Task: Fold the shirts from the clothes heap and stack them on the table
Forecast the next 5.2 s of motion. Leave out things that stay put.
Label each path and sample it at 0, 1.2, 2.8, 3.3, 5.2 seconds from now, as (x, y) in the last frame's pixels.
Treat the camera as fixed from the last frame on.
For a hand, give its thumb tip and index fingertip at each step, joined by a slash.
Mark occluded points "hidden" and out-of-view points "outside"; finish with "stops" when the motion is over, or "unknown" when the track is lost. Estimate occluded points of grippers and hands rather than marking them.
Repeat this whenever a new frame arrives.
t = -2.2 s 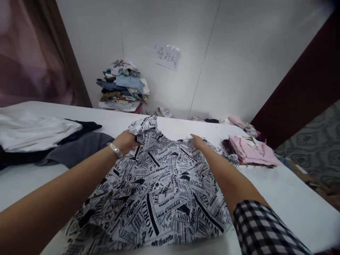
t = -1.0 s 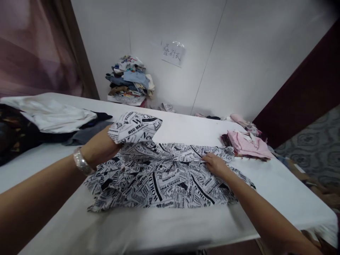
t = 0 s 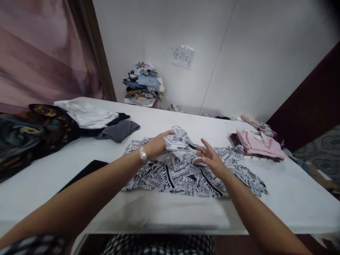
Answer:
black-and-white newspaper-print shirt: (183, 170) (194, 171) (181, 168) (182, 167) (198, 170)
left hand: (179, 140)/(183, 134) (145, 162)/(155, 157) (157, 137)/(153, 139) (158, 138)/(155, 137) (191, 174)/(187, 160)
right hand: (201, 157)/(200, 140) (257, 176)/(264, 167) (239, 149)/(238, 144) (237, 153)/(235, 148) (238, 163)/(242, 167)

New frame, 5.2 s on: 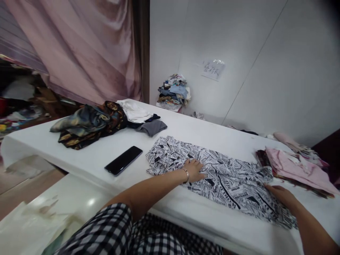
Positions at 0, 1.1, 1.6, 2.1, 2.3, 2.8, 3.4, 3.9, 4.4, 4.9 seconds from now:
black-and-white newspaper-print shirt: (215, 177) (213, 176) (211, 176) (210, 175) (200, 170) (199, 169) (192, 167) (184, 162) stops
left hand: (208, 177)/(206, 164) (192, 153)/(190, 146) (189, 161)/(187, 155) (187, 158)/(185, 153) (185, 156)/(183, 150) (188, 155)/(185, 147) (208, 176)/(207, 166) (209, 176)/(209, 166) (207, 182)/(211, 174) (204, 193)/(210, 187)
right hand: (264, 183)/(268, 189) (260, 176)/(259, 175) (259, 176)/(256, 175) (268, 170)/(266, 166) (261, 170)/(256, 167) unknown

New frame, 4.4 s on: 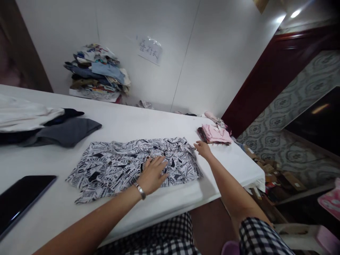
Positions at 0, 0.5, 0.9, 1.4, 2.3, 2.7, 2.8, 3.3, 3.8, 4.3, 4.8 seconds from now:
black-and-white newspaper-print shirt: (138, 165) (138, 166) (140, 165) (141, 165) (143, 168) (147, 169) (147, 169) (163, 165) (162, 163) (161, 161) (157, 159)
left hand: (166, 173)/(168, 163) (165, 184)/(169, 175) (165, 184)/(168, 176) (164, 180)/(167, 172) (141, 175)/(143, 170) (143, 180)/(144, 170) (146, 183)/(147, 172) (168, 200)/(168, 179) (194, 195)/(186, 173) (184, 173)/(183, 169) (149, 157)/(155, 158)
right hand: (192, 145)/(193, 144) (181, 136)/(182, 138) (186, 141)/(187, 142) (191, 154)/(190, 153) (157, 160)/(155, 157) (170, 154)/(173, 150) (171, 155)/(173, 149) (189, 158)/(194, 153) (185, 146)/(191, 142) (188, 142)/(191, 136) (186, 143)/(186, 140)

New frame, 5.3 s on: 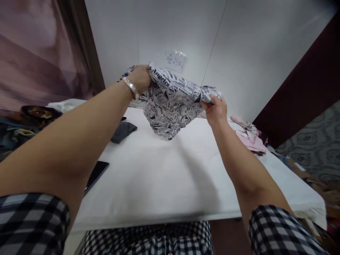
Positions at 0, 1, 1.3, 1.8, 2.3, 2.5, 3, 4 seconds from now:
black-and-white newspaper-print shirt: (171, 101) (172, 170) (170, 171) (172, 172) (170, 174) (170, 175) (171, 174) (172, 172)
right hand: (209, 97)/(212, 95) (205, 178)/(207, 168) (194, 167)/(194, 159) (192, 148)/(193, 146) (184, 146)/(184, 142) (183, 147)/(184, 141) (188, 140)/(188, 138) (178, 136)/(177, 136)

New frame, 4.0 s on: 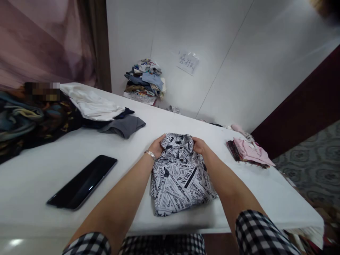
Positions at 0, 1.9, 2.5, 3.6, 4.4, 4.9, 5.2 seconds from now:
right hand: (189, 138)/(188, 138) (194, 143)/(195, 138) (214, 167)/(213, 163) (211, 179)/(210, 170) (214, 181)/(211, 173) stops

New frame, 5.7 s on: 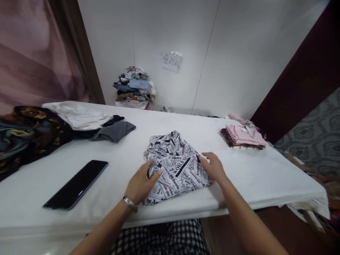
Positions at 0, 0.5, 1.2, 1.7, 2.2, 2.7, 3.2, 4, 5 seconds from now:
left hand: (159, 169)/(153, 160) (160, 172)/(156, 163) (158, 171)/(153, 161) (158, 160)/(150, 155) (157, 161)/(153, 151) (156, 160)/(152, 150) (163, 163)/(160, 168) (161, 153)/(158, 155) (159, 144)/(157, 144)
right hand: (199, 158)/(199, 155) (185, 143)/(185, 143) (200, 154)/(201, 153) (194, 153)/(197, 147) (188, 155)/(191, 144) (191, 156)/(189, 148) (185, 163)/(185, 164) (184, 152)/(181, 151) (188, 145)/(188, 135)

